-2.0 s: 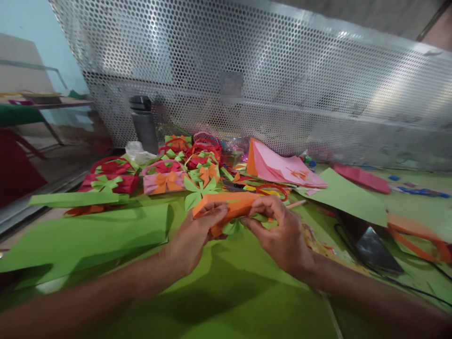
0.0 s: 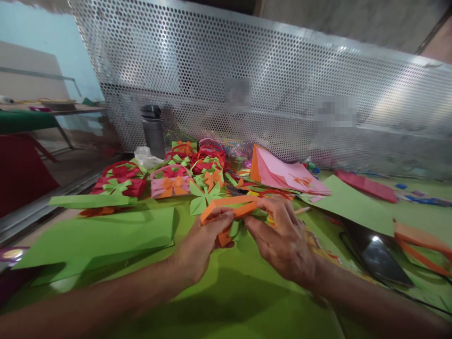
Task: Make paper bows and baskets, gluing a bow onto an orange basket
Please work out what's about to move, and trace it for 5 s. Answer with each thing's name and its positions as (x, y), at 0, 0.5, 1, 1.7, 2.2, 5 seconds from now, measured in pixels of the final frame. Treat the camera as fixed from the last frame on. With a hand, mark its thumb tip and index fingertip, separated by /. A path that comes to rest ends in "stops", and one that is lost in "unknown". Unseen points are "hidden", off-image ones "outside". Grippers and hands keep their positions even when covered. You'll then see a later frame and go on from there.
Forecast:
right hand: (257, 223)/(245, 221) (249, 229)/(241, 225) (249, 229)/(240, 219) (246, 231)/(239, 223) (244, 235)/(239, 216) (253, 204)/(247, 205)

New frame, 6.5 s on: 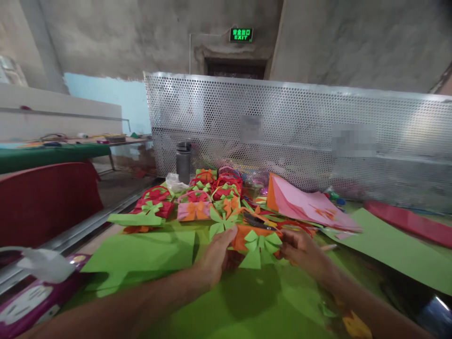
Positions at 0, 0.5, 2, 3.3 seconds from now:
orange paper basket with green bow: (256, 242) (262, 220) hidden (207, 173)
left hand: (238, 227)/(246, 238) (230, 229)/(237, 233) (226, 219)/(223, 215) (259, 297)/(243, 309)
right hand: (273, 246)/(276, 248) (277, 229)/(277, 228) unknown

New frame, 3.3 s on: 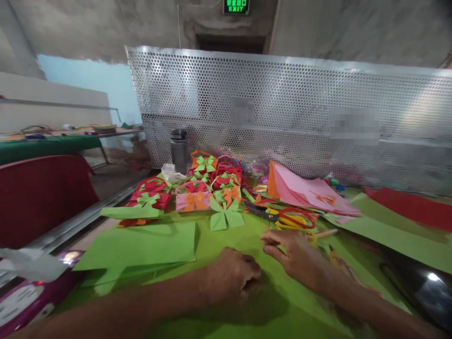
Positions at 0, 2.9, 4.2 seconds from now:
left hand: (263, 285)/(248, 297) (257, 266)/(259, 273) unknown
right hand: (265, 248)/(262, 251) (293, 198)/(292, 190) (301, 195)/(302, 185)

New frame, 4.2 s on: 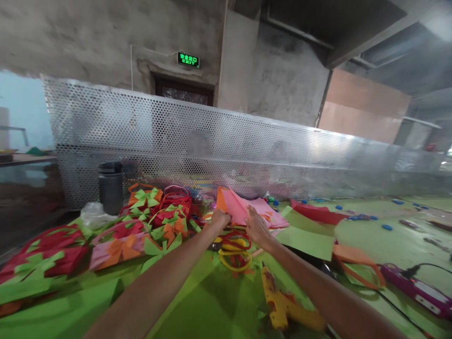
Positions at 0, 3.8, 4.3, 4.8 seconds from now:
pink paper sheet: (253, 209) (254, 205) (254, 175) (183, 241)
right hand: (240, 219)/(241, 210) (244, 204)/(245, 200) (252, 184)/(252, 182) (225, 286)/(217, 291)

